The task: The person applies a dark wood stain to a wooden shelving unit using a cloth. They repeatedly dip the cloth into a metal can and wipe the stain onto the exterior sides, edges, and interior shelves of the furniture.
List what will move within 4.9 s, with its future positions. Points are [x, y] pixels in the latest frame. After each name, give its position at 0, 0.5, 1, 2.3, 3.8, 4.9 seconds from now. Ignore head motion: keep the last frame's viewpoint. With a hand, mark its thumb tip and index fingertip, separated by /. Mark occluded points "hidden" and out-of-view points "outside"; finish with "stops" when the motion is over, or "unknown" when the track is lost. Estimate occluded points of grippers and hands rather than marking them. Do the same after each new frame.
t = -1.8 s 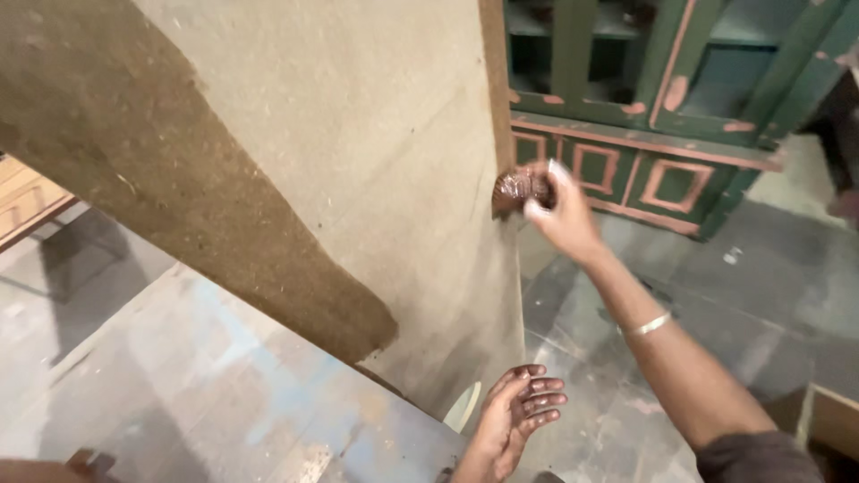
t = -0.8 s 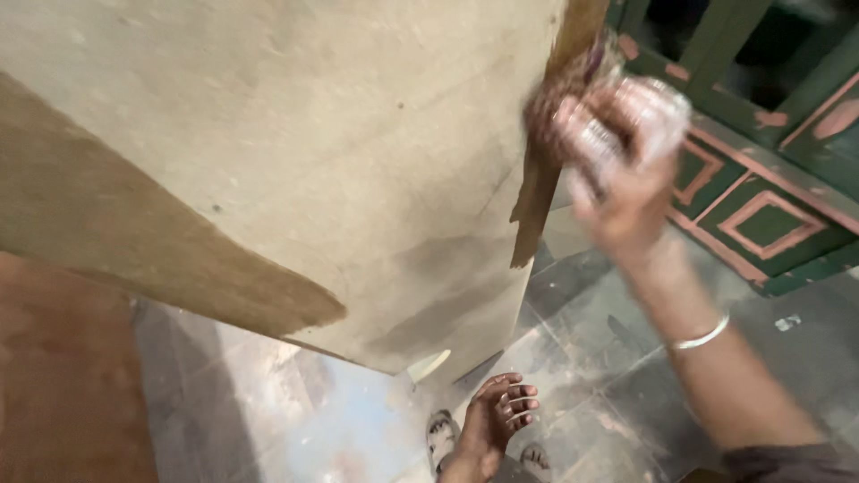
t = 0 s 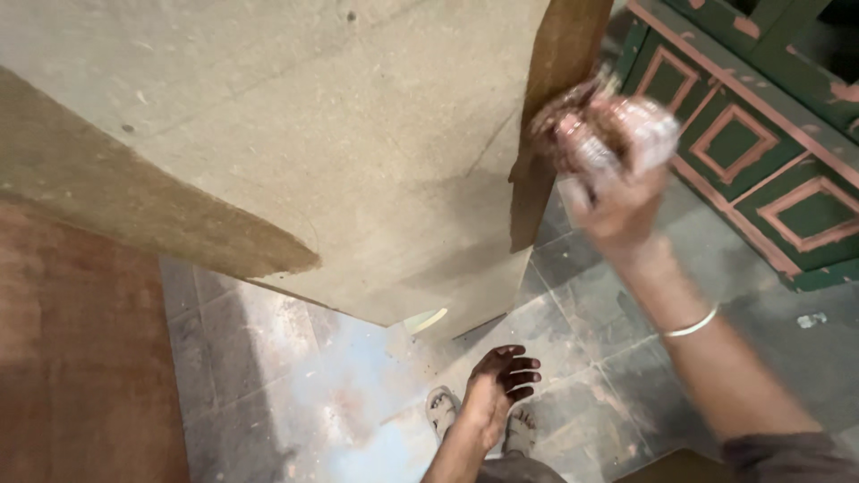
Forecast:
stain-soaked cloth: [570, 118] [516, 162] hidden [240, 193] [199, 289] [465, 268]
left hand: [508, 359]/[521, 352] [471, 334]/[485, 328] [450, 318]/[463, 307] [216, 237]/[238, 236] [208, 235]/[247, 247] [334, 394]/[360, 409]
right hand: [577, 184]/[574, 153] [530, 187]/[516, 156] outside [232, 235]/[245, 208] [204, 304]/[234, 271] [460, 283]/[482, 258]

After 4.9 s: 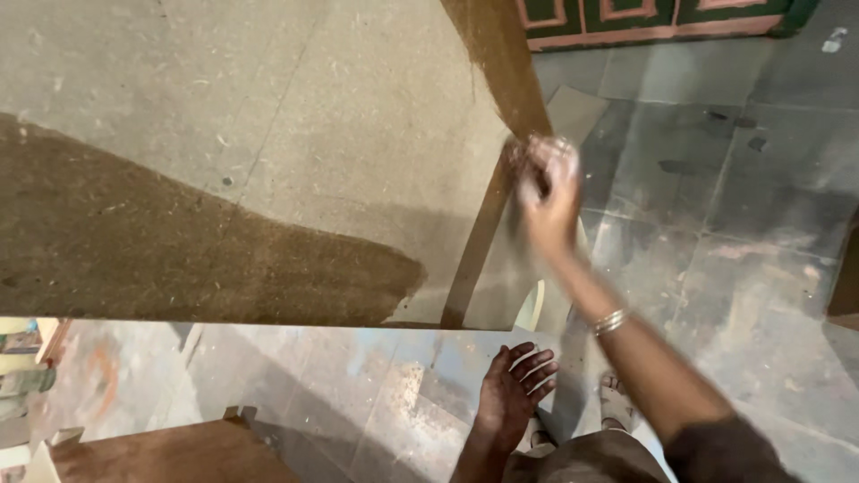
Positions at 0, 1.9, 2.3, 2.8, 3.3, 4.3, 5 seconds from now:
stain-soaked cloth: [525, 164] [485, 242] [156, 132] [395, 257] [388, 236] [381, 214] [377, 257]
metal can of wood stain: [402, 253] [402, 253] [402, 253] [402, 253] [402, 253] [402, 253] [406, 235]
left hand: [502, 347]/[531, 347] [514, 363]/[531, 355] [491, 339]/[509, 334] [443, 330]/[460, 325] [415, 294]/[427, 288] [334, 272]/[347, 261] [333, 276]/[343, 255]
right hand: [530, 179]/[531, 144] [517, 266]/[499, 235] [256, 197]/[175, 197] [411, 286]/[376, 270] outside [374, 211]/[388, 216] [379, 257]/[392, 238]

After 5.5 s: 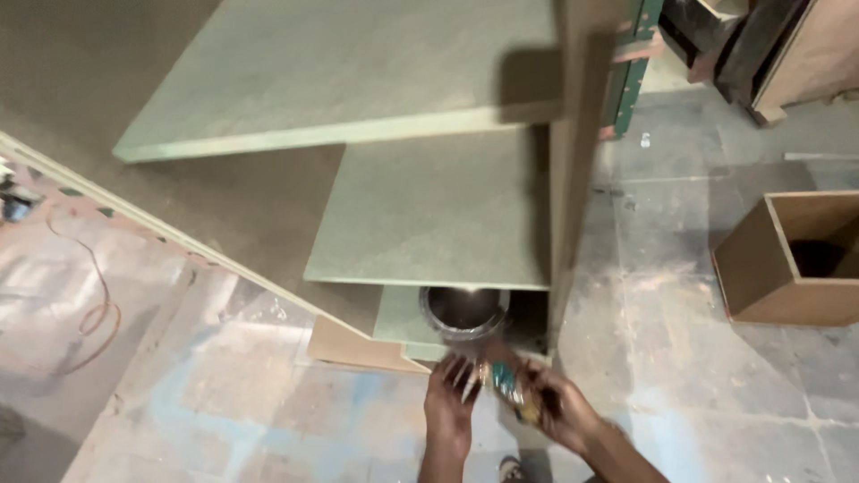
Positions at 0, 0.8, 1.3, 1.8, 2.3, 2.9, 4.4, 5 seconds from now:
stain-soaked cloth: [509, 381] outside outside outside outside outside outside outside
left hand: [437, 369]/[453, 355] [664, 296]/[661, 285] [650, 299]/[646, 288] [654, 297]/[653, 286] [640, 279]/[643, 266] [615, 282]/[614, 265] unknown
right hand: [537, 369]/[519, 360] [711, 32]/outside outside [661, 28]/outside outside outside outside outside

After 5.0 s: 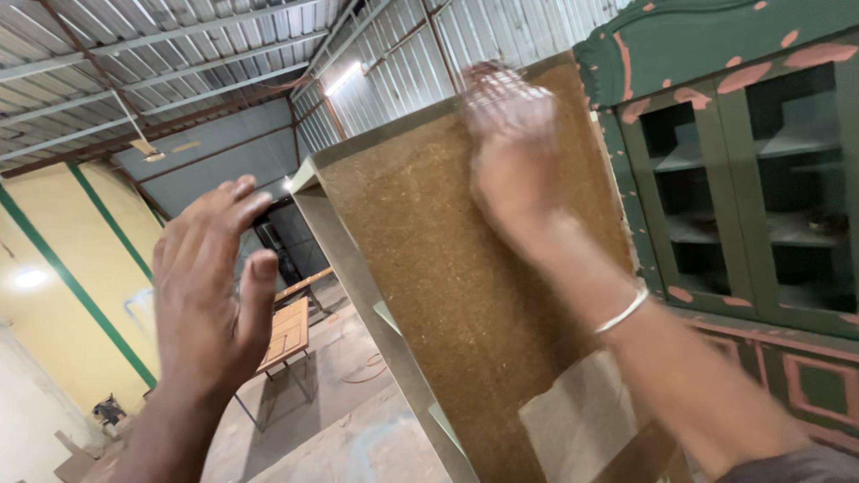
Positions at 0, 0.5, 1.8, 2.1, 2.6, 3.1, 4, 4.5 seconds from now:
stain-soaked cloth: [489, 81] outside outside outside outside outside [675, 415] [675, 344]
left hand: [264, 244]/[265, 195] outside/[312, 465] outside outside outside outside outside outside
right hand: [499, 128]/[481, 103] outside outside outside outside outside [675, 448]/[675, 406] [678, 379]/[671, 336]

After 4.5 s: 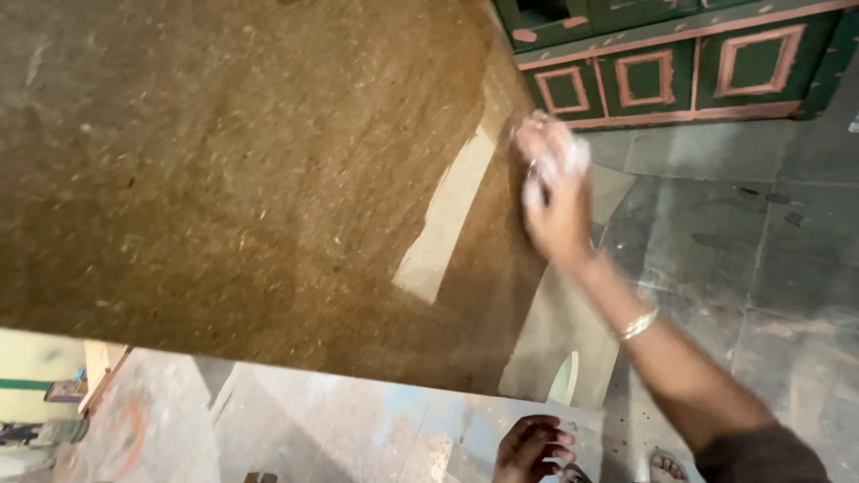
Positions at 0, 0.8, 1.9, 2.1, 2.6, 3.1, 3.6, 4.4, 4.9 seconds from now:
stain-soaked cloth: [530, 141] [466, 141] outside outside outside [615, 482] [645, 451] [639, 438] [461, 438]
metal can of wood stain: hidden hidden [410, 445] outside outside [621, 479] [617, 439] [616, 456] [616, 456]
left hand: [543, 432]/[552, 423] [448, 416]/[458, 408] outside/[397, 463] outside outside outside/[580, 446] [600, 445]/[586, 419] [584, 455]/[589, 446] [492, 463]/[508, 451]
right hand: [540, 177]/[524, 134] [491, 180]/[457, 140] outside outside outside outside/[611, 470] [647, 445]/[644, 439] [654, 444]/[648, 419] [471, 443]/[462, 447]

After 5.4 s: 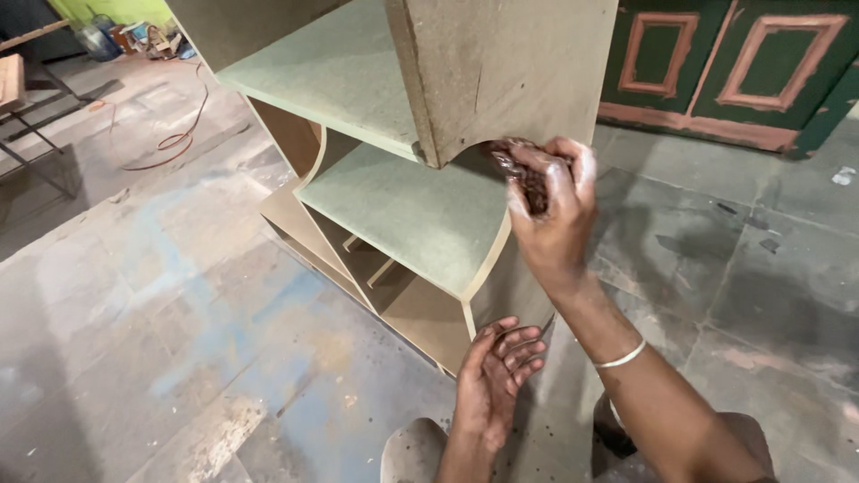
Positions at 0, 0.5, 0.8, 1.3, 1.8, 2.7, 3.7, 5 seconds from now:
stain-soaked cloth: [523, 172] [518, 205] [511, 206] [491, 233] [466, 269] [468, 318] [443, 326] [620, 381]
left hand: [487, 330]/[512, 323] [493, 340]/[511, 330] [489, 341]/[506, 333] [494, 346]/[511, 339] [495, 346]/[508, 343] [456, 361]/[468, 358] [409, 357]/[415, 353] [482, 372]/[493, 376]
right hand: [506, 184]/[518, 152] [511, 201]/[531, 187] [502, 215]/[522, 203] [486, 228]/[504, 215] [465, 277]/[478, 258] [454, 324]/[461, 301] [434, 342]/[450, 333] [637, 387]/[623, 366]

